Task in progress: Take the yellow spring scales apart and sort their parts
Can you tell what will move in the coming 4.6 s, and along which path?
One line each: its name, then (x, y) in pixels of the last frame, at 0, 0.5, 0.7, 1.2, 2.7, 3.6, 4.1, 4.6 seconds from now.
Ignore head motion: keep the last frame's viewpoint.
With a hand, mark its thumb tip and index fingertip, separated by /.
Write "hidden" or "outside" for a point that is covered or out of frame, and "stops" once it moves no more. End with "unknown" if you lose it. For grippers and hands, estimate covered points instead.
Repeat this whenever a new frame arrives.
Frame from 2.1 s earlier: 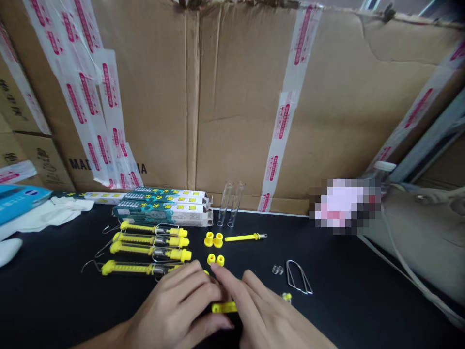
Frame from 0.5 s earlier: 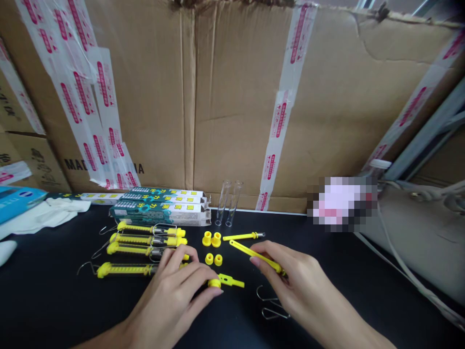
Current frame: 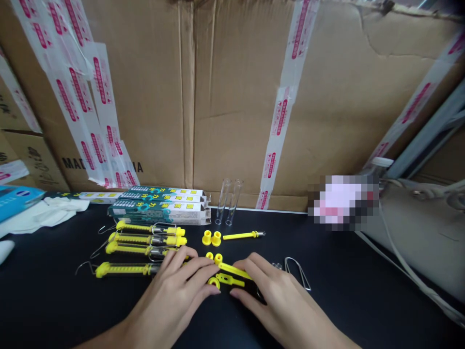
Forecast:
yellow rod with spring: (240, 272) (246, 275) (246, 272) (240, 286) (214, 287) (211, 286) (209, 298) (214, 293)
flat yellow slotted tab: hidden hidden hidden (279, 296) (232, 288) (232, 287) (228, 297) (232, 301)
left hand: (216, 280)/(223, 270) (210, 278)/(217, 274) (212, 276)/(218, 259) (207, 272)/(219, 280) (216, 292)/(222, 280) (218, 287)/(220, 285) (223, 299)/(215, 301) (219, 291)/(220, 296)
right hand: (239, 289)/(232, 276) (251, 283)/(247, 289) (248, 283)/(245, 282) (251, 296)/(231, 264) (241, 289)/(247, 329) (230, 300)/(223, 284) (234, 296)/(226, 314) (233, 288)/(237, 327)

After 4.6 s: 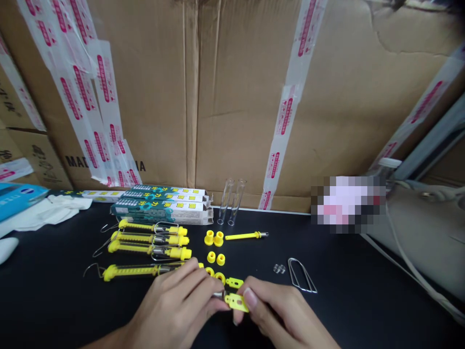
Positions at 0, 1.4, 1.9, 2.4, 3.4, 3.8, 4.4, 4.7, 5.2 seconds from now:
yellow rod with spring: (217, 295) hidden hidden hidden (212, 294) (211, 294) (213, 295) (213, 295) (229, 306)
flat yellow slotted tab: (236, 302) hidden hidden (228, 328) (250, 261) (252, 266) (242, 272) (240, 278) (242, 278)
left hand: (223, 293)/(223, 297) (221, 314)/(214, 324) (214, 298)/(210, 330) (210, 306)/(208, 343) (208, 297)/(223, 305) (209, 295)/(225, 302) (210, 295)/(225, 304) (210, 296)/(225, 303) (222, 299)/(240, 297)

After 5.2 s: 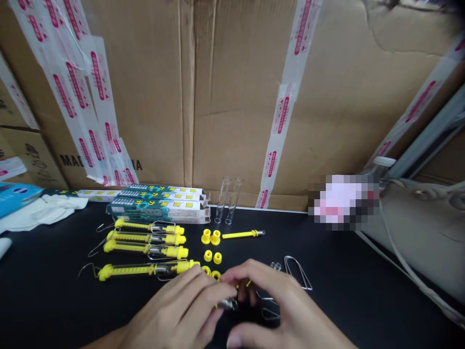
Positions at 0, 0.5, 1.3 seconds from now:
yellow rod with spring: (224, 304) (227, 311) (251, 246)
left hand: (217, 297)/(235, 294) (208, 325)/(219, 341) (204, 297)/(222, 304)
right hand: (223, 342)/(221, 285) (245, 305)/(229, 299) (246, 245)/(241, 229)

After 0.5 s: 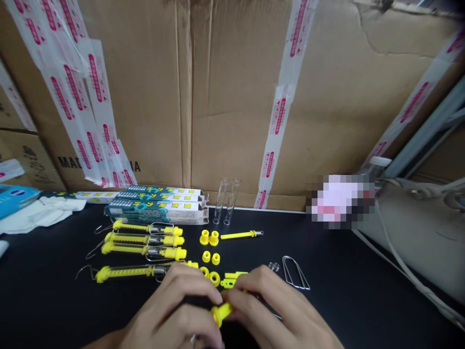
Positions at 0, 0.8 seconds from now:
yellow rod with spring: (224, 311) (249, 247)
left hand: (205, 326)/(216, 341) (201, 298)/(220, 305)
right hand: (242, 306)/(226, 300) (245, 246)/(239, 230)

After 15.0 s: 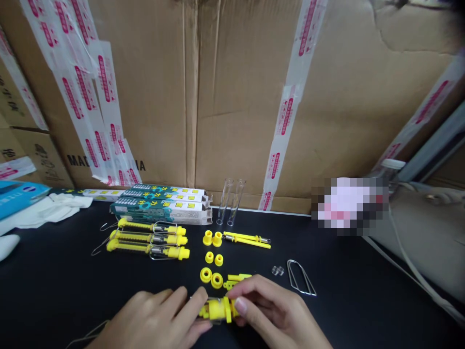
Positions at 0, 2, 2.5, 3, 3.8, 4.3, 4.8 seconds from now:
yellow spring scale: (196, 310) hidden (193, 309) (192, 307) (191, 305) (194, 327) (187, 307)
small yellow nut: (235, 308) (223, 257) stops
right hand: (232, 298)/(226, 303) (232, 263)/(215, 245) unknown

